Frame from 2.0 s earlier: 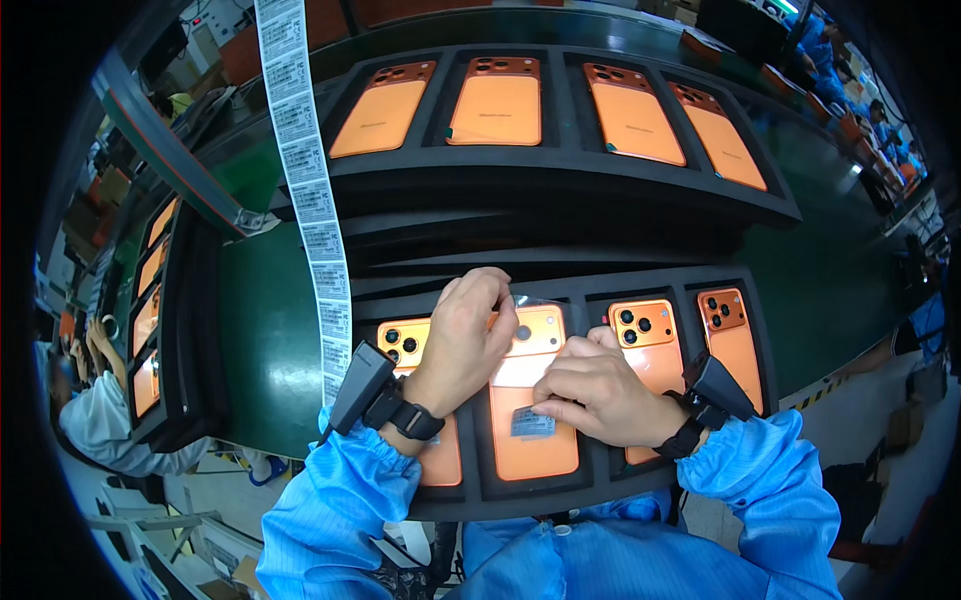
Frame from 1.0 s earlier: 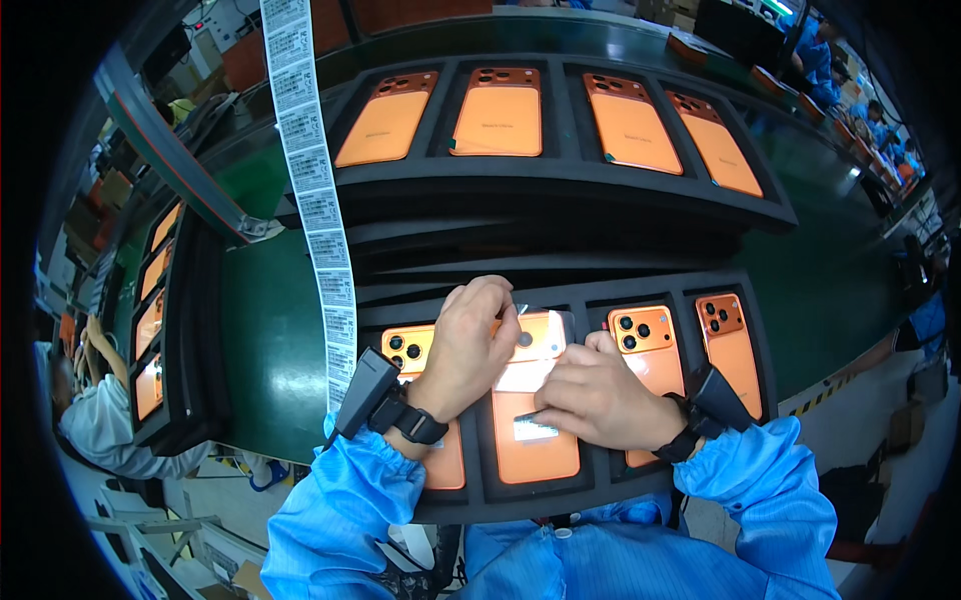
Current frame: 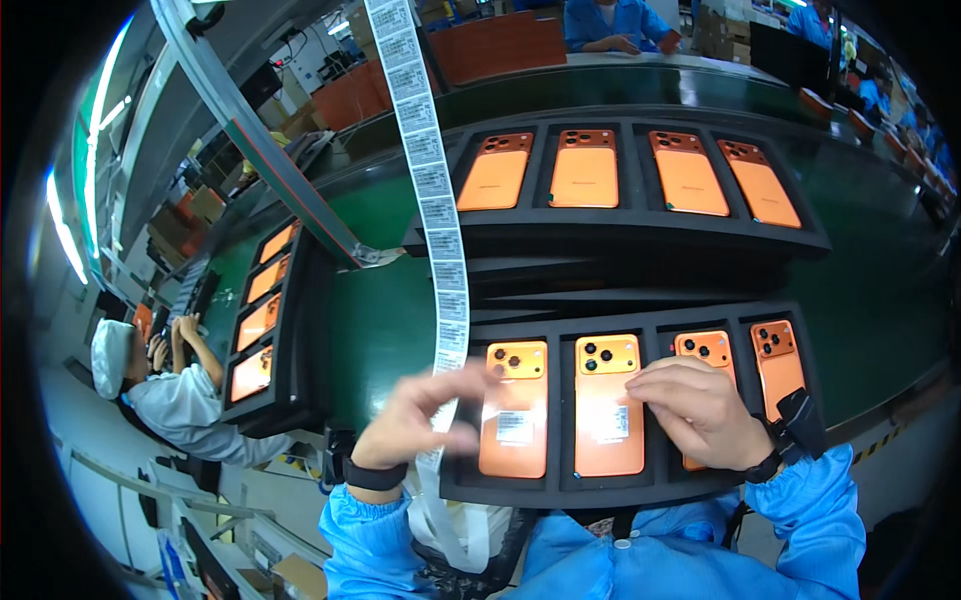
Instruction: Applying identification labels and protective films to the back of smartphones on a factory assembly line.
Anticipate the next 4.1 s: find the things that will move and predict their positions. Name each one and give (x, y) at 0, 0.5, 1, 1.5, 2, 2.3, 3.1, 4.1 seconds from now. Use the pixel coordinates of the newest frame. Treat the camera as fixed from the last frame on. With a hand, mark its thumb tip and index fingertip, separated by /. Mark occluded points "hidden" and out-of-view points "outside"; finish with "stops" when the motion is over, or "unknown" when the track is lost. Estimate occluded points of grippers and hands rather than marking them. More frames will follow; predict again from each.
long strip of barcode labels: (443, 247) (439, 283) (436, 297) (437, 272) (465, 220) stops
small barcode label: hidden (441, 378) (465, 503) (532, 535) (748, 425) (763, 406) (786, 400) (728, 417)
clear protective film: (707, 394) (707, 394) (707, 394) (707, 394) (707, 394) (708, 393) (716, 396) (701, 374)
left hand: (478, 443)/(494, 398) (418, 452)/(430, 456) (458, 497)/(478, 511) (476, 470)/(490, 477) (685, 442)/(687, 419) (685, 450)/(696, 419) (700, 461)/(696, 448) (673, 342)/(680, 335)
right hand: (658, 402)/(639, 391) (506, 474)/(498, 457) (503, 517)/(483, 506) (563, 527)/(547, 522) (761, 414)/(770, 405) (778, 385)/(786, 385) (792, 395)/(800, 388) (723, 416)/(720, 409)

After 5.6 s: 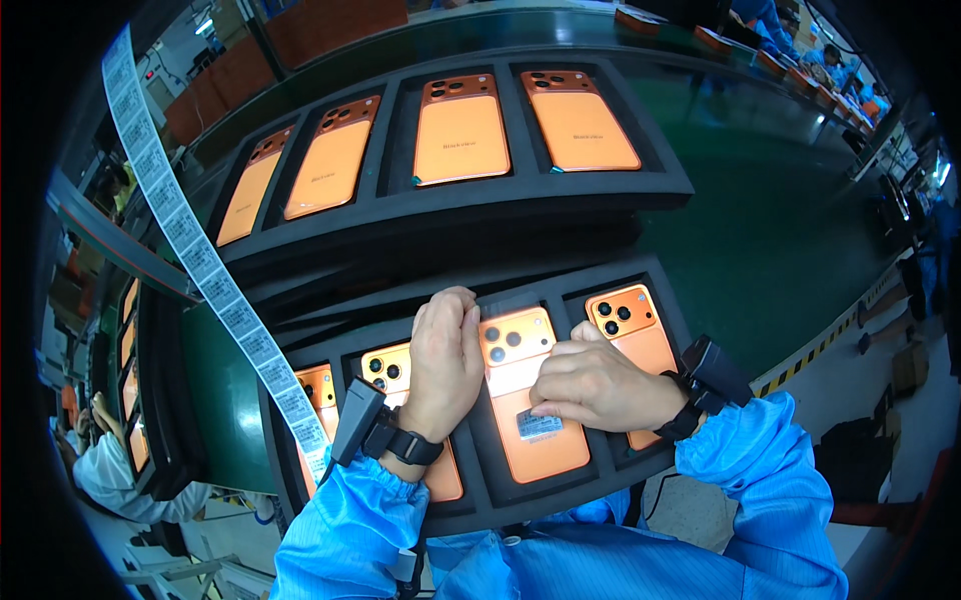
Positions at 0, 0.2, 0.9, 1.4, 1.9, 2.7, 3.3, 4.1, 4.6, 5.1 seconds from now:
long strip of barcode labels: (203, 262) (203, 262) (203, 262) (203, 262) (272, 265) (190, 303) (195, 283) (199, 266) stops
small barcode label: hidden hidden hidden hidden (342, 432) (336, 489) (337, 524) (670, 393) (667, 374) (653, 391)
clear protective film: (515, 352) (516, 352) (522, 354) (526, 396) stops
clear protective film: (638, 346) (638, 346) (638, 346) (638, 346) (638, 346) (638, 346) (638, 346) (633, 368) (625, 362) (616, 360)
left hand: (472, 313)/(471, 308) (475, 313)/(473, 308) (480, 312)/(480, 310) (307, 419)/(246, 366) (338, 448)/(323, 442) (311, 518)/(337, 531) (297, 509)/(325, 525) (625, 449)/(625, 414) (622, 448)/(622, 431) (602, 452)/(603, 442)
right hand: (537, 414)/(545, 404) (540, 421)/(545, 407) (595, 475)/(565, 463) (554, 428)/(520, 418) (385, 484)/(355, 469) (354, 539)/(336, 534) (352, 534)/(330, 522) (701, 397)/(709, 383) (692, 374)/(698, 366) (678, 371)/(678, 361)

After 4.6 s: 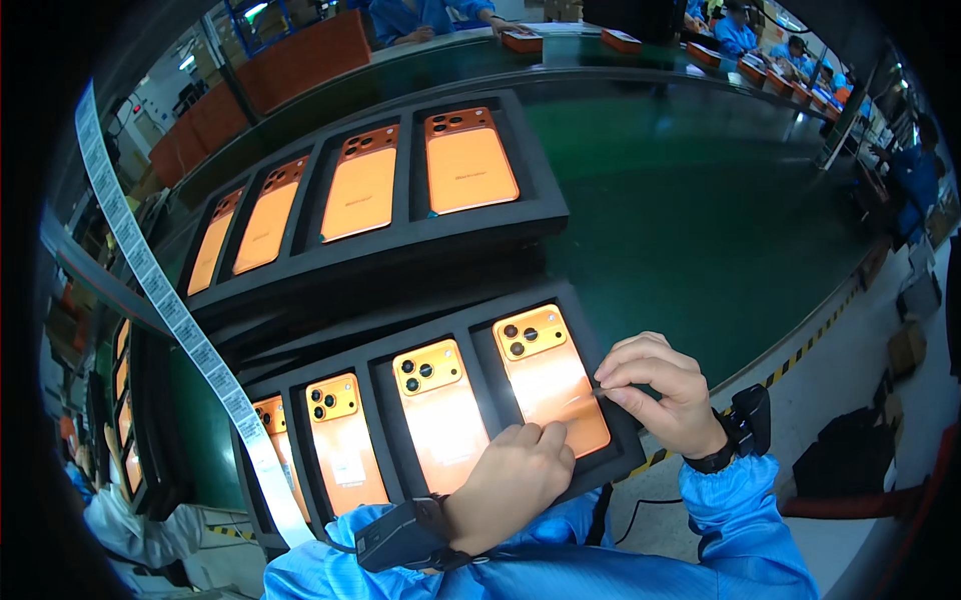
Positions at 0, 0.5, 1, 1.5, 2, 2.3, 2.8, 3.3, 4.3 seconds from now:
long strip of barcode labels: (165, 300) (165, 300) (165, 300) (165, 300) (165, 300) (165, 300) (165, 300) (165, 300) (86, 404)
small barcode label: (589, 394) (577, 412) (558, 422) (555, 420) (554, 419) (554, 423) (547, 410) hidden hidden
clear protective film: (553, 384) (545, 381) (536, 354) (536, 354) (533, 354) (534, 358) (535, 348) (556, 377) hidden
black foam tray of orange phones: (330, 207) (330, 207) (330, 207) (330, 207) (330, 207) (330, 207) (330, 207) (330, 207) (359, 404)
left hand: (550, 469)/(549, 453) (532, 473)/(534, 463) (498, 321)/(496, 316) (499, 321)/(497, 317) (496, 321)/(494, 317) (498, 325)/(496, 320) (505, 321)/(503, 307) (577, 388)/(565, 385) (212, 534)/(218, 521)
right hand: (604, 394)/(608, 386) (594, 391)/(592, 381) (558, 408)/(567, 399) (552, 407)/(562, 400) (550, 406)/(560, 402) (552, 415)/(559, 404) (564, 394)/(527, 361) (447, 253)/(428, 193) (508, 505)/(483, 490)

